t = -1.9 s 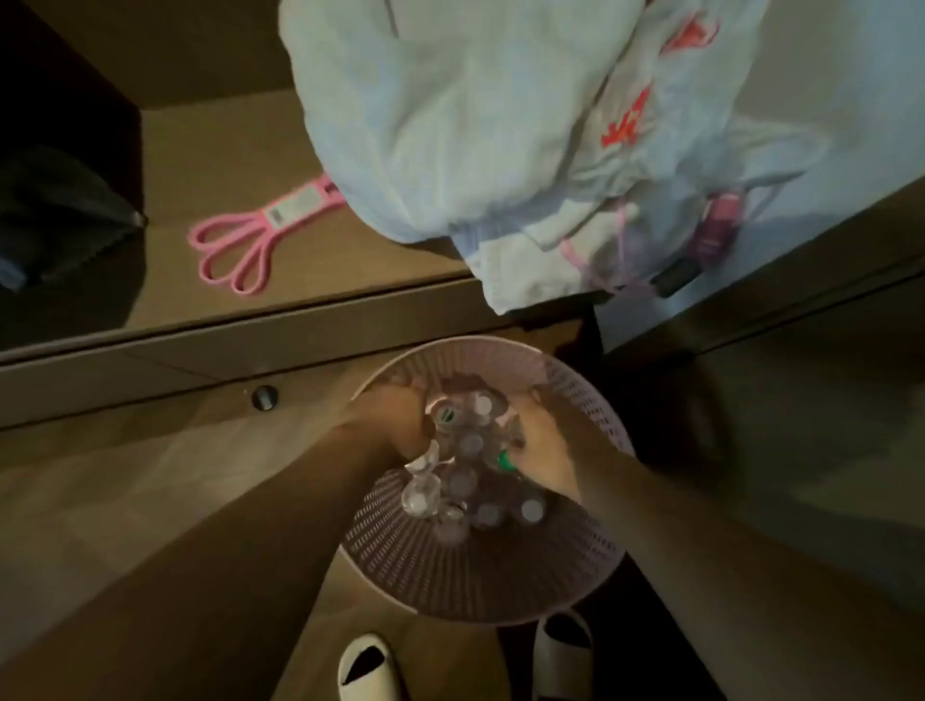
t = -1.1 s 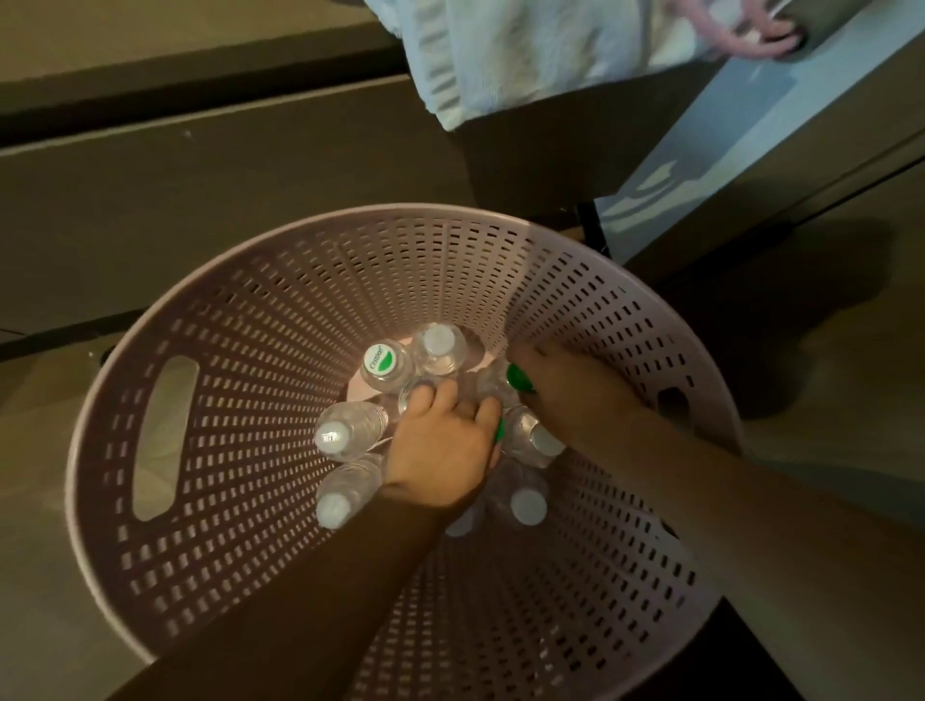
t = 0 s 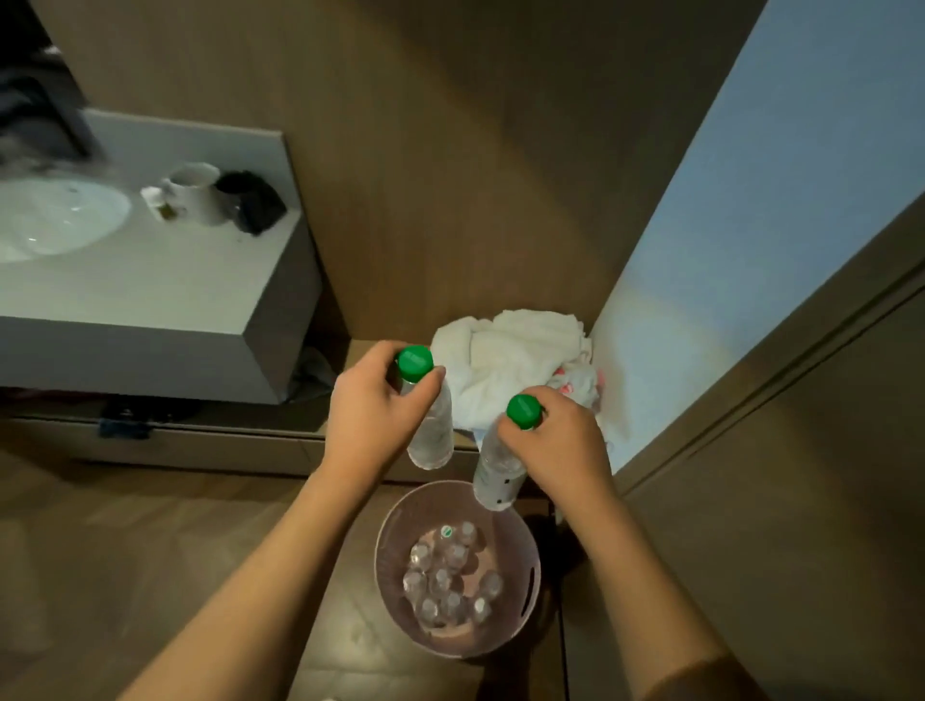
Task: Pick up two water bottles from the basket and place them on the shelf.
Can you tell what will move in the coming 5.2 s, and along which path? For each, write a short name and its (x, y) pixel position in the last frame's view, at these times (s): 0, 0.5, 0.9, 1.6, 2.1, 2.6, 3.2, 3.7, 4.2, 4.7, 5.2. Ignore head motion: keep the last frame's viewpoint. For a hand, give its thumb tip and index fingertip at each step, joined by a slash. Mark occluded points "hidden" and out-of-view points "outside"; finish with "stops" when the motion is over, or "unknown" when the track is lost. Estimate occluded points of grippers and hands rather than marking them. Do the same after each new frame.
green-capped water bottle: (426, 415) (19, 480) outside outside outside outside hidden hidden hidden hidden hidden
green-capped water bottle: (504, 457) (246, 447) outside outside outside outside outside outside outside outside outside
left hand: (442, 367)/(419, 355) (82, 390)/(51, 387) outside outside outside outside unknown
right hand: (501, 419)/(516, 422) (224, 403)/(240, 396) outside outside outside outside outside outside unknown

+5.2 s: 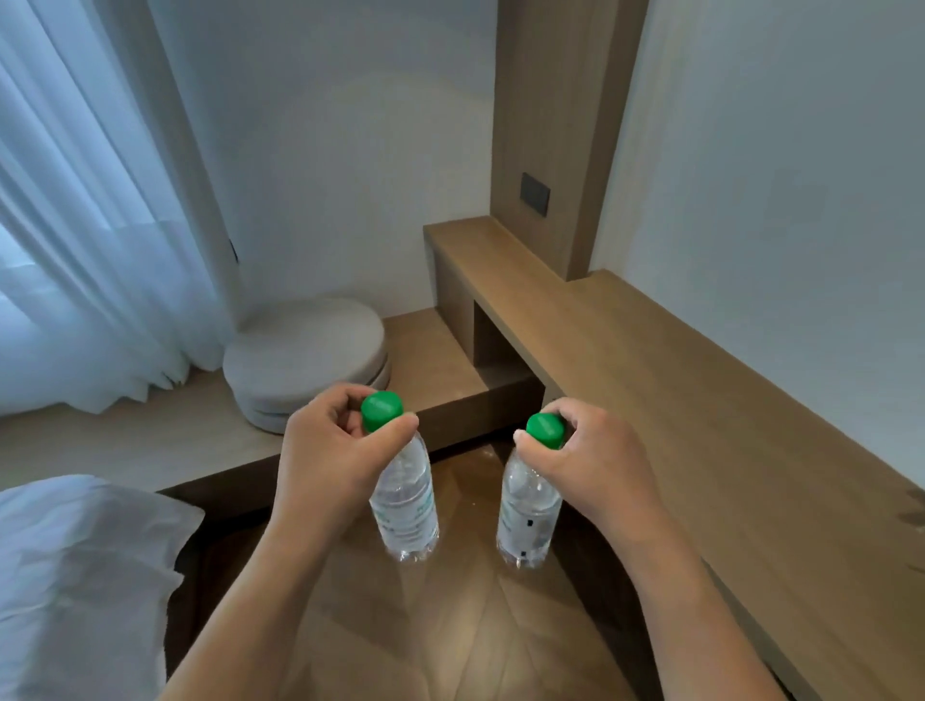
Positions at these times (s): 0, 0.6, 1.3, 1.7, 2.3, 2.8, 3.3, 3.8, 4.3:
green-capped water bottle: (400, 486) (451, 266) (570, 228) (618, 225) (632, 242) (629, 235) (615, 213) (615, 213) hidden
green-capped water bottle: (530, 496) (525, 307) (616, 265) (640, 242) (645, 258) (637, 260) (637, 260) (637, 260) hidden
left hand: (416, 414)/(391, 398) (465, 231)/(457, 225) (582, 209)/(578, 205) (631, 206)/(626, 201) (643, 225)/(640, 221) (635, 218)/(633, 208) (623, 211)/(632, 208) (640, 232)/(657, 227) (711, 355)/(747, 356)
right hand: (515, 432)/(536, 439) (519, 265)/(529, 271) (619, 239)/(626, 244) (646, 216)/(651, 225) (648, 236)/(655, 237) (647, 235)/(670, 236) (629, 227)/(655, 220) (640, 250)/(673, 249) (675, 397)/(737, 421)

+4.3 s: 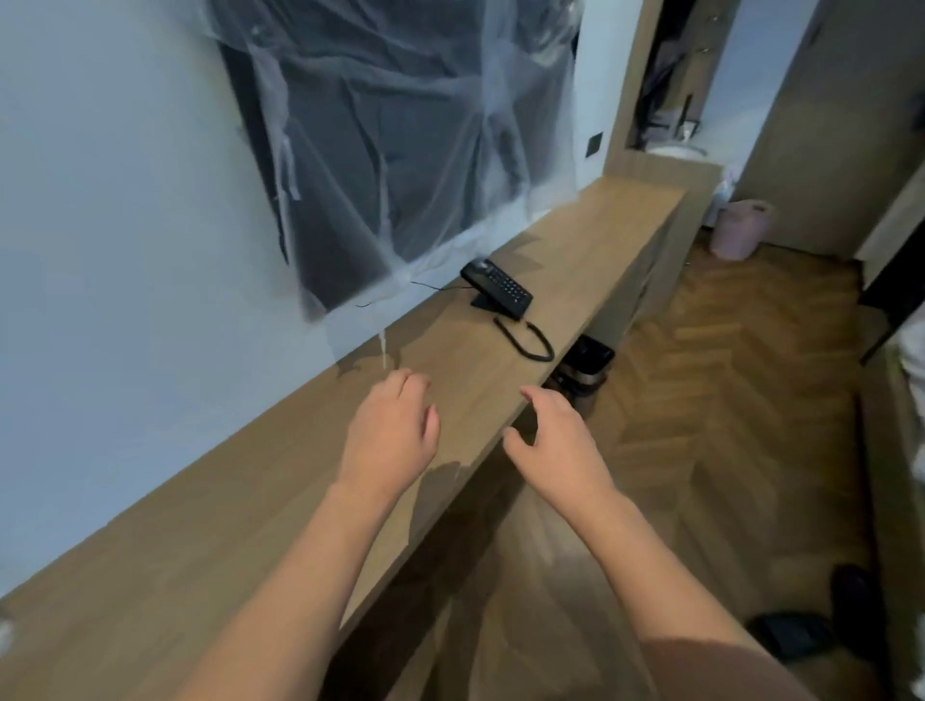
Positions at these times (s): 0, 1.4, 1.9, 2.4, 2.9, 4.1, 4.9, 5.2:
left hand: (433, 402)/(428, 375) (776, 208)/(776, 199) (820, 168)/(817, 161) (824, 136)/(822, 132) (844, 125)/(841, 123) (848, 114)/(845, 114) (816, 122)/(811, 124) (802, 134)/(796, 136)
right hand: (506, 426)/(521, 380) (815, 222)/(826, 210) (849, 185)/(860, 176) (851, 149)/(860, 141) (871, 136)/(877, 130) (884, 113)/(887, 110) (838, 117)/(832, 116) (816, 132)/(807, 132)

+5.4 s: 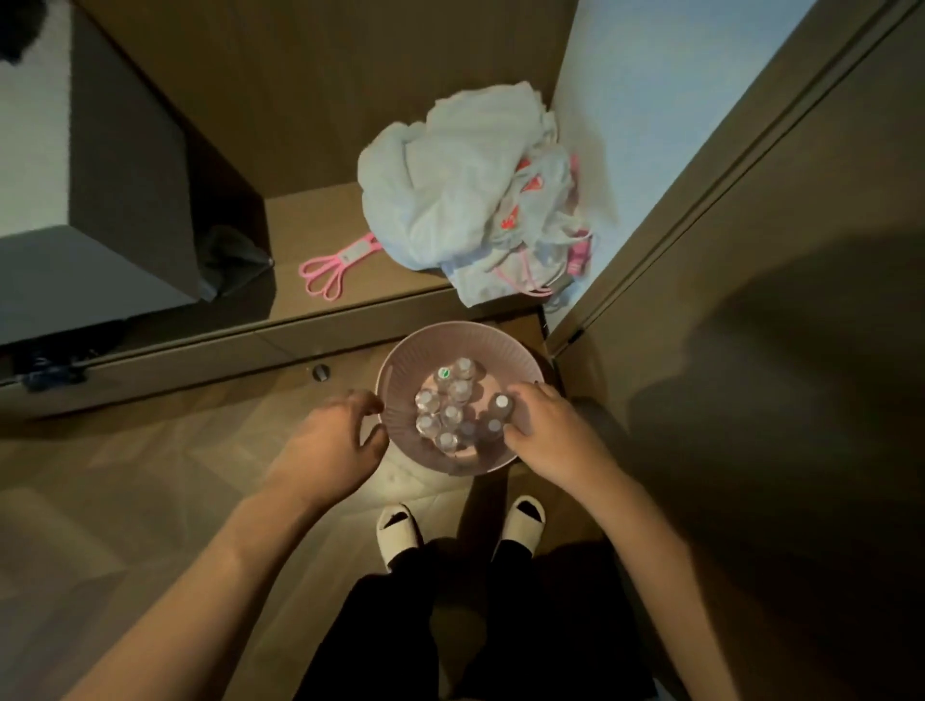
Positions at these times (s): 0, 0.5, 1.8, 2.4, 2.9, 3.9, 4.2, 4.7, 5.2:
blue-label white-capped water bottle: (464, 370) (464, 370) (464, 370) (467, 377) (462, 340) outside outside outside outside
blue-label white-capped water bottle: (460, 392) (460, 392) (462, 420) (492, 403) (512, 347) hidden hidden hidden hidden
left hand: (386, 422)/(386, 401) (437, 407)/(436, 396) (434, 398)/(431, 388) (471, 371)/(468, 361) (464, 314)/(454, 301) unknown
right hand: (504, 421)/(505, 381) (475, 409)/(478, 395) (470, 393)/(466, 383) (486, 372)/(488, 360) (506, 319)/(524, 310) outside outside outside outside

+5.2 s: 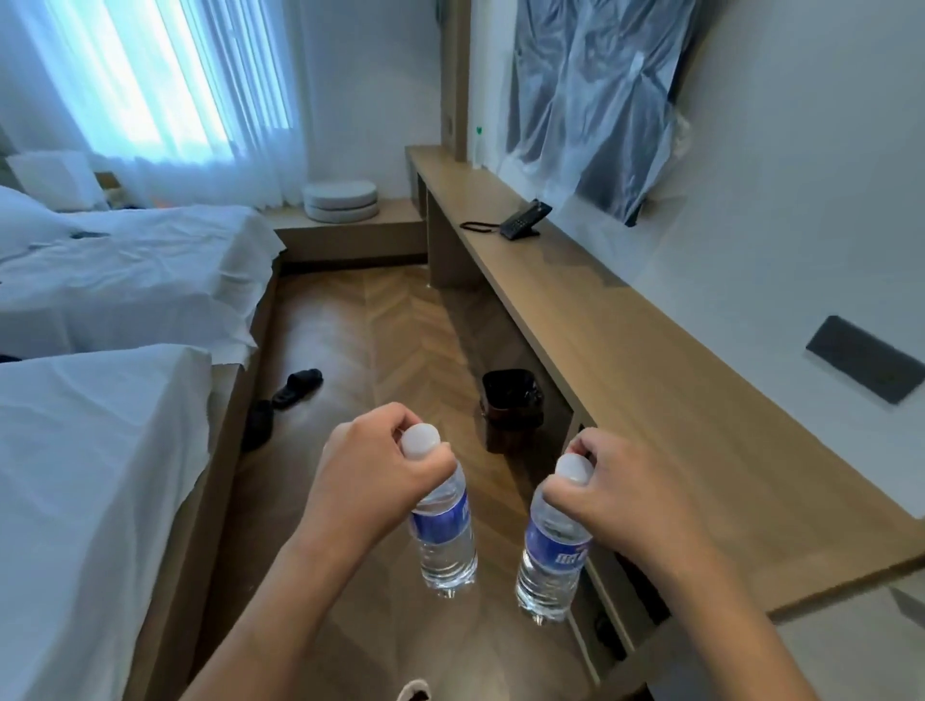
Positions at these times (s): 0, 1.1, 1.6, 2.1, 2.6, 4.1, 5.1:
blue-label white-capped water bottle: (439, 517) (367, 200) (339, 158) (331, 143) (339, 129) (438, 130) (478, 151)
blue-label white-capped water bottle: (556, 542) (405, 206) (374, 171) (364, 157) (367, 145) (440, 142) (487, 155)
left hand: (446, 448)/(424, 447) (365, 168)/(357, 167) (341, 136)/(334, 133) (331, 122)/(326, 119) (338, 108)/(335, 108) (439, 117)/(438, 116) (477, 138)/(480, 135)
right hand: (540, 481)/(561, 469) (399, 179)/(407, 178) (372, 150)/(378, 150) (359, 139)/(365, 139) (362, 128)/(367, 128) (441, 128)/(443, 130) (489, 141)/(491, 142)

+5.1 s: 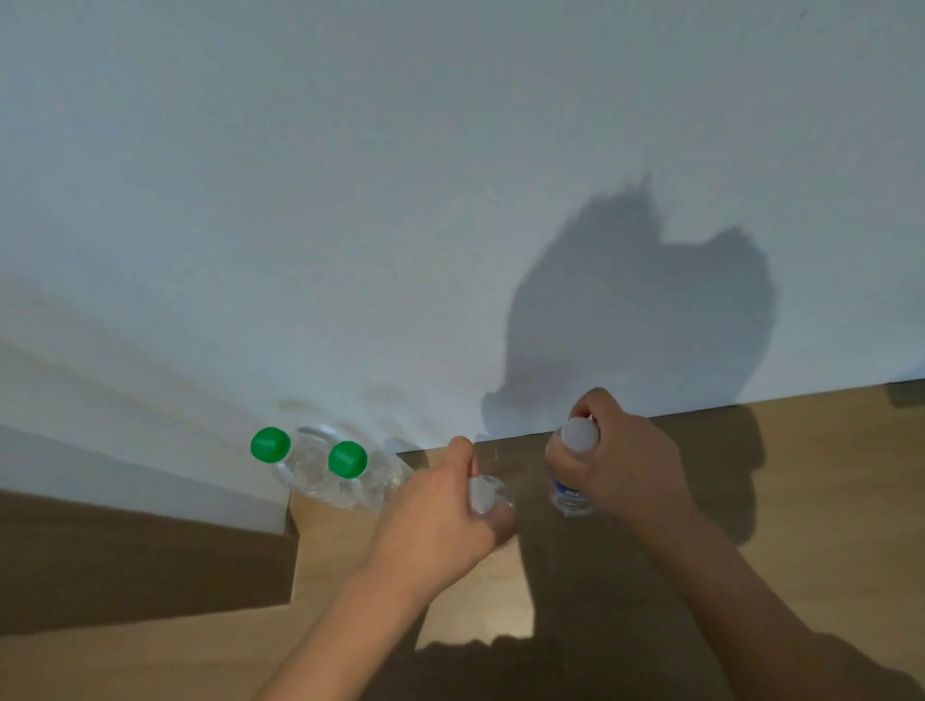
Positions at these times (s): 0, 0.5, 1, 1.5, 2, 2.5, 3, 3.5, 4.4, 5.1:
blue-label white-capped water bottle: (488, 506) (492, 520) (472, 517) (472, 517) (472, 517) hidden hidden hidden hidden hidden
blue-label white-capped water bottle: (574, 470) (580, 480) (580, 494) (580, 494) (580, 494) hidden hidden hidden hidden hidden
left hand: (508, 509)/(477, 485) (503, 504)/(472, 481) (458, 574)/(425, 490) outside unknown
right hand: (554, 436)/(579, 426) (574, 455)/(589, 448) (593, 601)/(617, 505) outside unknown

